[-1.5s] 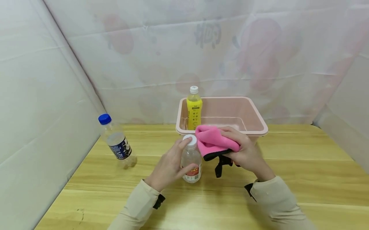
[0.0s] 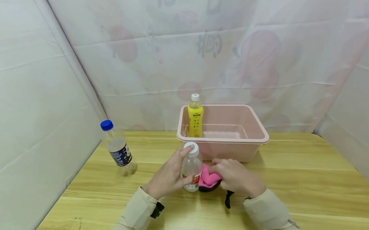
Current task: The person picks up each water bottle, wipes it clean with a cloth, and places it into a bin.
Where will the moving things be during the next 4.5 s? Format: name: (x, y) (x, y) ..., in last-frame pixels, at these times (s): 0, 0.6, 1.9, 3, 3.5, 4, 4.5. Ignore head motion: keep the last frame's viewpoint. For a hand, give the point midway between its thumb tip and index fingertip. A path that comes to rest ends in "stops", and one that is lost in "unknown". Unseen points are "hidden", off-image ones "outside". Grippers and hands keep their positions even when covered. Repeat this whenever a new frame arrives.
pink cloth with black trim: (209, 178) (208, 184) (217, 154) (208, 183) (209, 182) (215, 156) (212, 154)
right hand: (224, 180) (221, 182) (225, 151) (222, 179) (221, 179) (222, 153) (222, 152)

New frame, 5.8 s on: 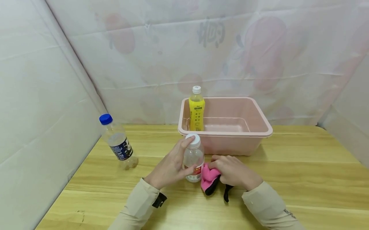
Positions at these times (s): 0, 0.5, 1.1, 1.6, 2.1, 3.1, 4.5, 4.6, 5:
pink cloth with black trim: (210, 178) (213, 166) (214, 151) (212, 155) (207, 178) (211, 159) (207, 179) (207, 179) (210, 169)
right hand: (222, 173) (220, 161) (225, 149) (223, 154) (220, 174) (220, 155) (219, 175) (219, 175) (219, 164)

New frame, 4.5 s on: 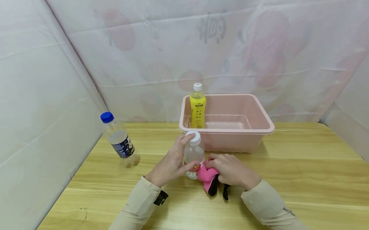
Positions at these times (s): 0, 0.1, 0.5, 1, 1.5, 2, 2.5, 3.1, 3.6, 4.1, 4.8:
pink cloth with black trim: (209, 177) (209, 177) (211, 167) (213, 153) (225, 144) (216, 142) (215, 147) (211, 174) (212, 170) (217, 149) (215, 154)
right hand: (221, 172) (221, 173) (220, 162) (222, 149) (236, 140) (228, 143) (223, 152) (227, 171) (224, 167) (225, 145) (225, 150)

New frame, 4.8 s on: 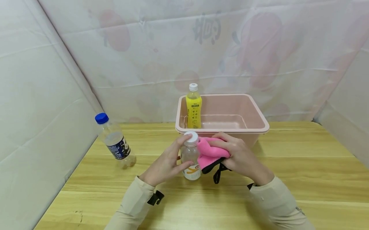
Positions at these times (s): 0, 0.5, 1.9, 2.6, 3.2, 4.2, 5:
pink cloth with black trim: (212, 153) (206, 179) (209, 154) (206, 178) (209, 156) (208, 162) (206, 172)
right hand: (221, 150) (220, 174) (218, 151) (219, 173) (217, 151) (218, 158) (218, 167)

